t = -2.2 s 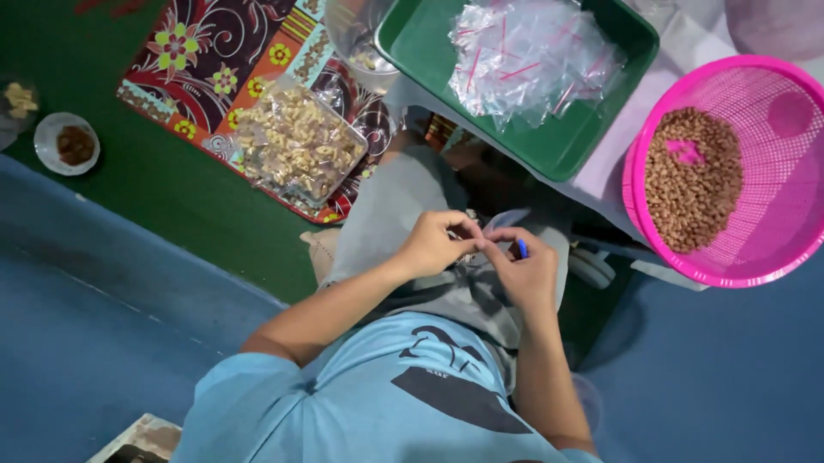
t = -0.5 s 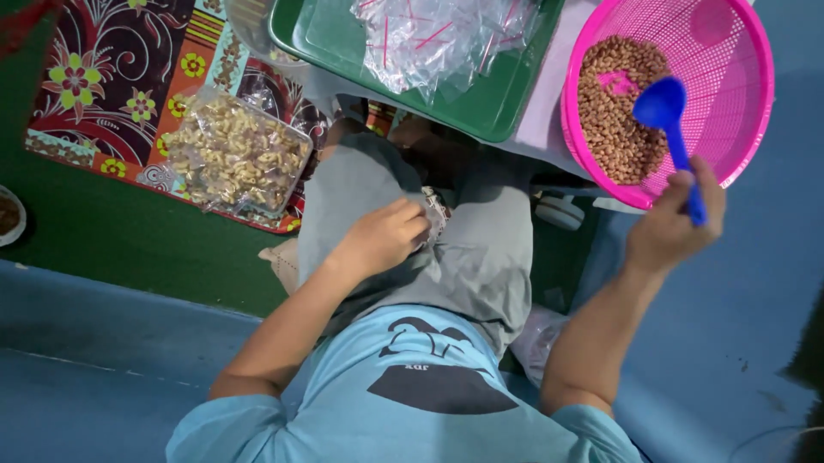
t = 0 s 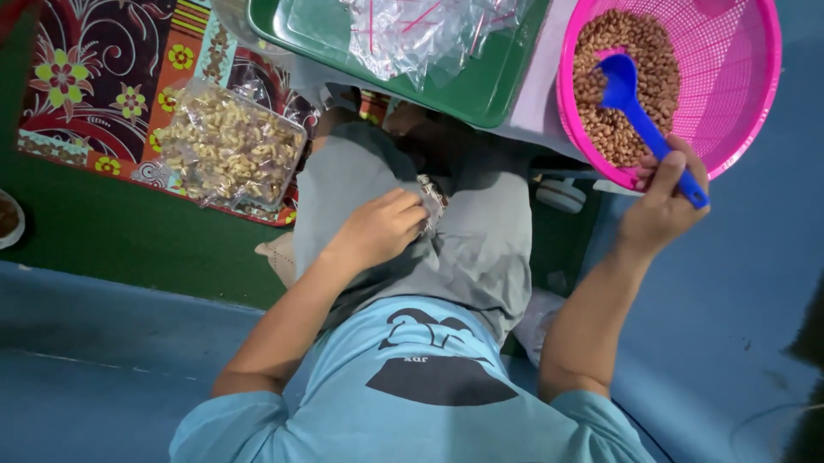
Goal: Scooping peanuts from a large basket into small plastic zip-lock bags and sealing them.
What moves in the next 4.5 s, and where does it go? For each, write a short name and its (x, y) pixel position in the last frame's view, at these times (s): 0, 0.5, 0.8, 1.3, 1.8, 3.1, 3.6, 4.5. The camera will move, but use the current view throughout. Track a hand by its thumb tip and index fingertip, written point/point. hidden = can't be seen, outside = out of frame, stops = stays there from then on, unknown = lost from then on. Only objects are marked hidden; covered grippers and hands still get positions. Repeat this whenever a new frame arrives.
blue plastic scoop: (641, 121) (679, 111) (681, 113) (668, 104) (560, 68) (597, 196) (481, 233) (492, 216)
small clear zip-lock bag: (429, 211) (430, 215) (432, 210) (445, 170) (462, 32) (461, 103) (435, 221) (443, 236)
left hand: (417, 222)/(421, 217) (420, 223)/(428, 212) (422, 218)/(428, 210) (430, 182)/(429, 173) (444, 51)/(445, 44) (447, 116)/(460, 98) (435, 226)/(431, 222) (438, 219)/(435, 218)
right hand: (681, 153)/(672, 138) (697, 157)/(700, 137) (698, 154)/(702, 136) (709, 162)/(707, 139) (609, 130)/(607, 104) (705, 285)/(660, 230) (439, 217)/(441, 209) (451, 223)/(456, 221)

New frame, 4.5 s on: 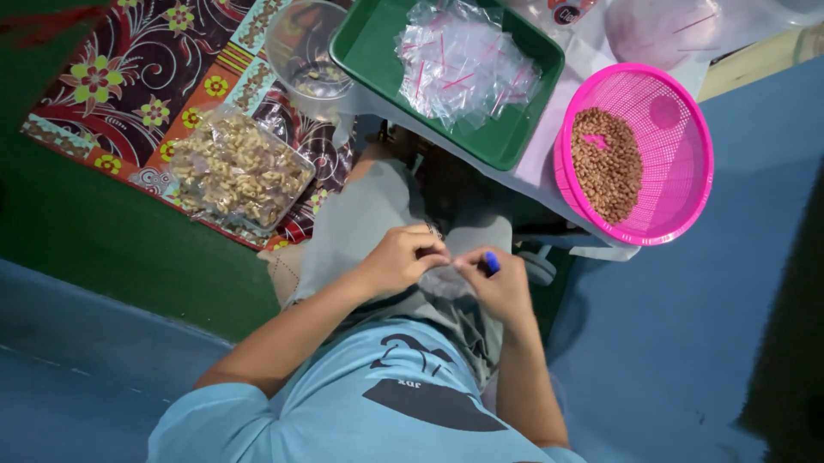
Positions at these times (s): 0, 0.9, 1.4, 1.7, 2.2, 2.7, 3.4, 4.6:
blue plastic scoop: (492, 265) (604, 122) (517, 286) (515, 289) (524, 282) (516, 278) (510, 270) (500, 281)
small clear zip-lock bag: hidden hidden hidden hidden (457, 108) (452, 182) (463, 259) (453, 249)
left hand: (447, 258)/(444, 258) (419, 284)/(423, 273) (477, 130)/(475, 119) (460, 114)/(460, 90) (457, 100)/(451, 98) (453, 193)/(438, 192) (446, 259)/(442, 248) (450, 254)/(434, 257)
right hand: (455, 266)/(459, 265) (567, 93)/(578, 70) (481, 250)/(490, 254) (480, 245)/(486, 252) (486, 240)/(492, 250) (485, 262)/(490, 249) (474, 263)/(475, 258) (452, 263)/(461, 263)

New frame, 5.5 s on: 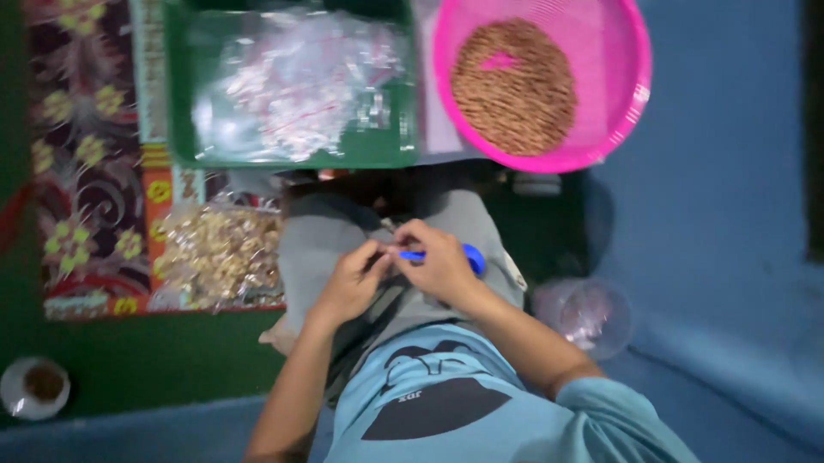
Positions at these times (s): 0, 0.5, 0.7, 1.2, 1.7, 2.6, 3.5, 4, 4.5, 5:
blue plastic scoop: (445, 258) (446, 254) (446, 254) (456, 241) (465, 246) (529, 121) (553, 93) (536, 98) (452, 118) (461, 143)
small clear zip-lock bag: (390, 247) (389, 251) (390, 251) (393, 245) (402, 251) (339, 232) (343, 233) (344, 226) (340, 118) (341, 120)
left hand: (390, 257)/(393, 261) (386, 252)/(386, 259) (387, 257)/(389, 264) (383, 250)/(380, 253) (386, 271)/(388, 267) (341, 243)/(340, 237) (345, 246)/(344, 237) (345, 240)/(343, 232) (337, 134)/(324, 115) (339, 134)/(325, 111)
right hand: (390, 255)/(397, 243) (399, 260)/(404, 253) (400, 258)/(405, 254) (410, 256)/(413, 247) (424, 263)/(425, 256) (540, 134)/(538, 125) (580, 128)/(580, 102) (575, 126)/(569, 103) (512, 160)/(502, 128) (472, 176)/(466, 158)

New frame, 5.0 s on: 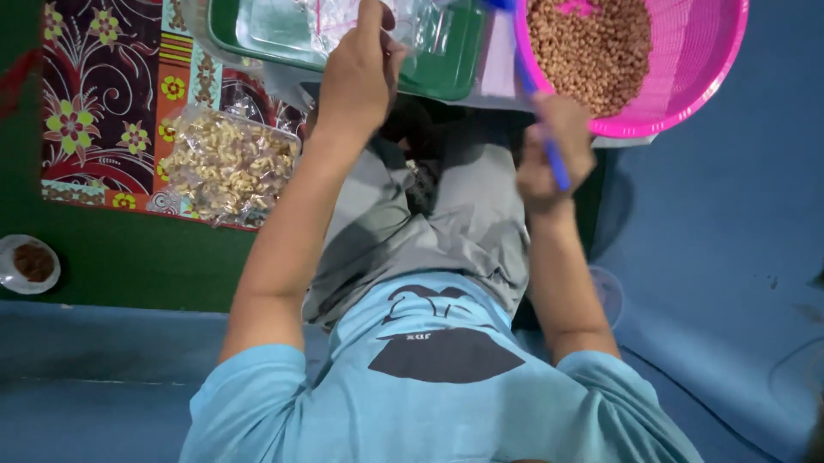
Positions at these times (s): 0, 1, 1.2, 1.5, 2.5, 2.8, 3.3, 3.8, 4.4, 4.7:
blue plastic scoop: (530, 85) (619, 59) (618, 56) (619, 63) (567, 191) (474, 196) (487, 202) (603, 169) (482, 23) (525, 218)
small clear zip-lock bag: (402, 39) (404, 59) (405, 63) (403, 63) (431, 117) (429, 203) (431, 204) (680, 101) hidden hidden
left hand: (395, 56)/(388, 23) (400, 77)/(397, 45) (403, 77)/(399, 48) (401, 77)/(399, 48) (429, 118)/(408, 119) (424, 202)/(425, 199) (428, 197)/(422, 197) (398, 193)/(382, 182) (426, 232)/(413, 215) (408, 181)/(410, 189)
right hand: (533, 125)/(532, 103) (635, 78)/(636, 56) (635, 80)/(636, 59) (643, 87)/(640, 64) (621, 208)/(572, 202) (437, 202)/(437, 197) (437, 197)/(436, 194) (731, 114)/(712, 138) (416, 45)/(449, 14) (472, 197)/(483, 187)

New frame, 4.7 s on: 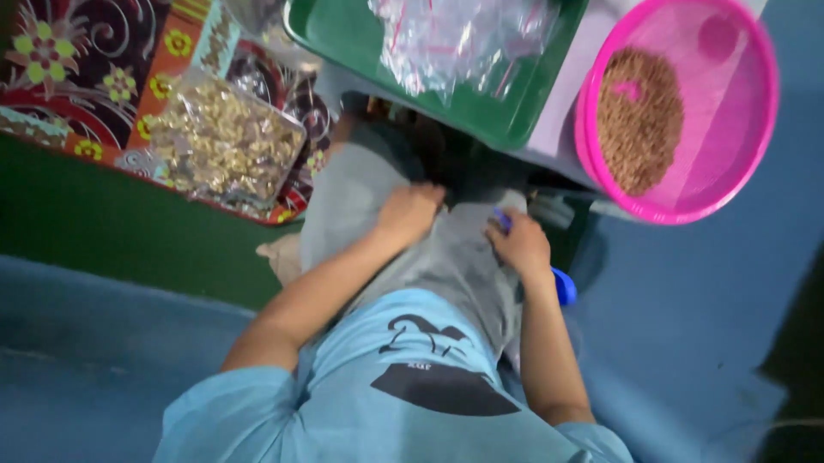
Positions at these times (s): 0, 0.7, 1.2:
blue plastic scoop: (536, 257) (503, 226) (470, 218)
right hand: (490, 226)/(500, 218) (427, 228)/(459, 212) (395, 240)/(416, 224)

